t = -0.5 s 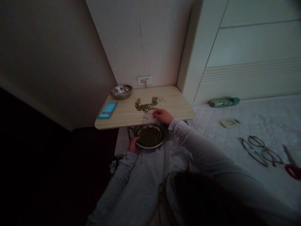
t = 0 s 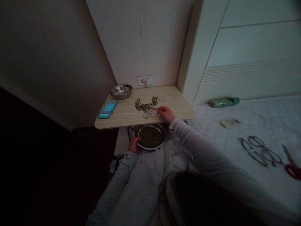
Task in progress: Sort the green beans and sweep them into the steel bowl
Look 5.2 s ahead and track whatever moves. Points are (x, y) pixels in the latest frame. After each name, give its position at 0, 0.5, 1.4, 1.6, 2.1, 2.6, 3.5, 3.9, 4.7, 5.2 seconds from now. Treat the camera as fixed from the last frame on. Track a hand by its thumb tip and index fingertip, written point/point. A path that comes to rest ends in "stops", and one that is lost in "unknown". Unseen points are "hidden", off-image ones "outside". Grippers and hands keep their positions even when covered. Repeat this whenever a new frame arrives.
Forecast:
clear plastic scraper: (153, 112) (152, 115) (148, 116) (145, 116) (153, 111) (158, 103) (148, 111) (150, 111) (173, 114) (163, 119)
left hand: (141, 138)/(139, 131) (141, 138)/(139, 131) (141, 138)/(139, 132) (141, 139)/(140, 132) (141, 139)/(140, 131) (141, 138)/(140, 132) (141, 138)/(140, 132) (141, 138)/(139, 131) (146, 136)/(147, 133) (143, 137)/(145, 132)
right hand: (158, 112)/(157, 112) (157, 113)/(156, 112) (153, 115)/(152, 114) (149, 116)/(149, 115) (157, 111)/(159, 111) (162, 105)/(161, 104) (151, 111)/(150, 109) (154, 111)/(153, 109) (178, 114)/(177, 112) (168, 120)/(167, 118)

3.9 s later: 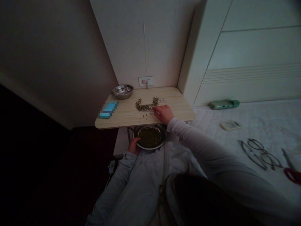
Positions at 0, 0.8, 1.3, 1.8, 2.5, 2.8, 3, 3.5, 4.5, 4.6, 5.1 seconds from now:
steel bowl of green beans: (150, 137) (155, 136) (153, 135) (138, 136) (138, 136) (138, 136) (138, 136) (138, 136) (148, 135) stops
clear plastic scraper: (151, 112) (173, 116) (164, 120) (148, 118) (150, 110) (146, 113) (147, 111) (145, 114) (153, 111) stops
left hand: (141, 139)/(139, 132) (146, 137)/(147, 133) (143, 137)/(145, 133) (130, 141)/(130, 135) (130, 140)/(129, 133) stops
right hand: (155, 112)/(154, 110) (178, 115)/(177, 114) (168, 121)/(167, 119) (154, 120)/(152, 118) (154, 110)/(153, 109) (151, 112)/(150, 111) (152, 111)/(151, 110) (150, 113)/(149, 112) (158, 110)/(157, 109) stops

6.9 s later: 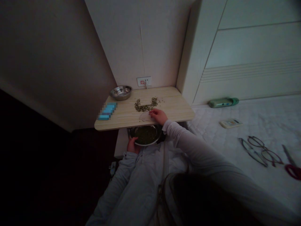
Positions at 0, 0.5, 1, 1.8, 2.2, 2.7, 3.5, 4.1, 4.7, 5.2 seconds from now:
steel bowl of green beans: (145, 134) (145, 135) (145, 135) (150, 137) stops
clear plastic scraper: (145, 116) (146, 119) (162, 106) (160, 109) (159, 109) (159, 108) (158, 107) (158, 107) (158, 109) (156, 110)
left hand: (138, 137)/(137, 133) (138, 137)/(137, 132) (138, 137)/(138, 132) (138, 141)/(138, 137) (142, 141)/(142, 136) (142, 139)/(141, 135) stops
right hand: (151, 115)/(149, 114) (151, 117)/(150, 118) (168, 105)/(167, 105) (165, 108)/(163, 107) (164, 109)/(162, 108) (164, 107)/(162, 106) (163, 106)/(161, 106) (164, 107)/(162, 106) (162, 107)/(160, 108) (161, 109)/(159, 109)

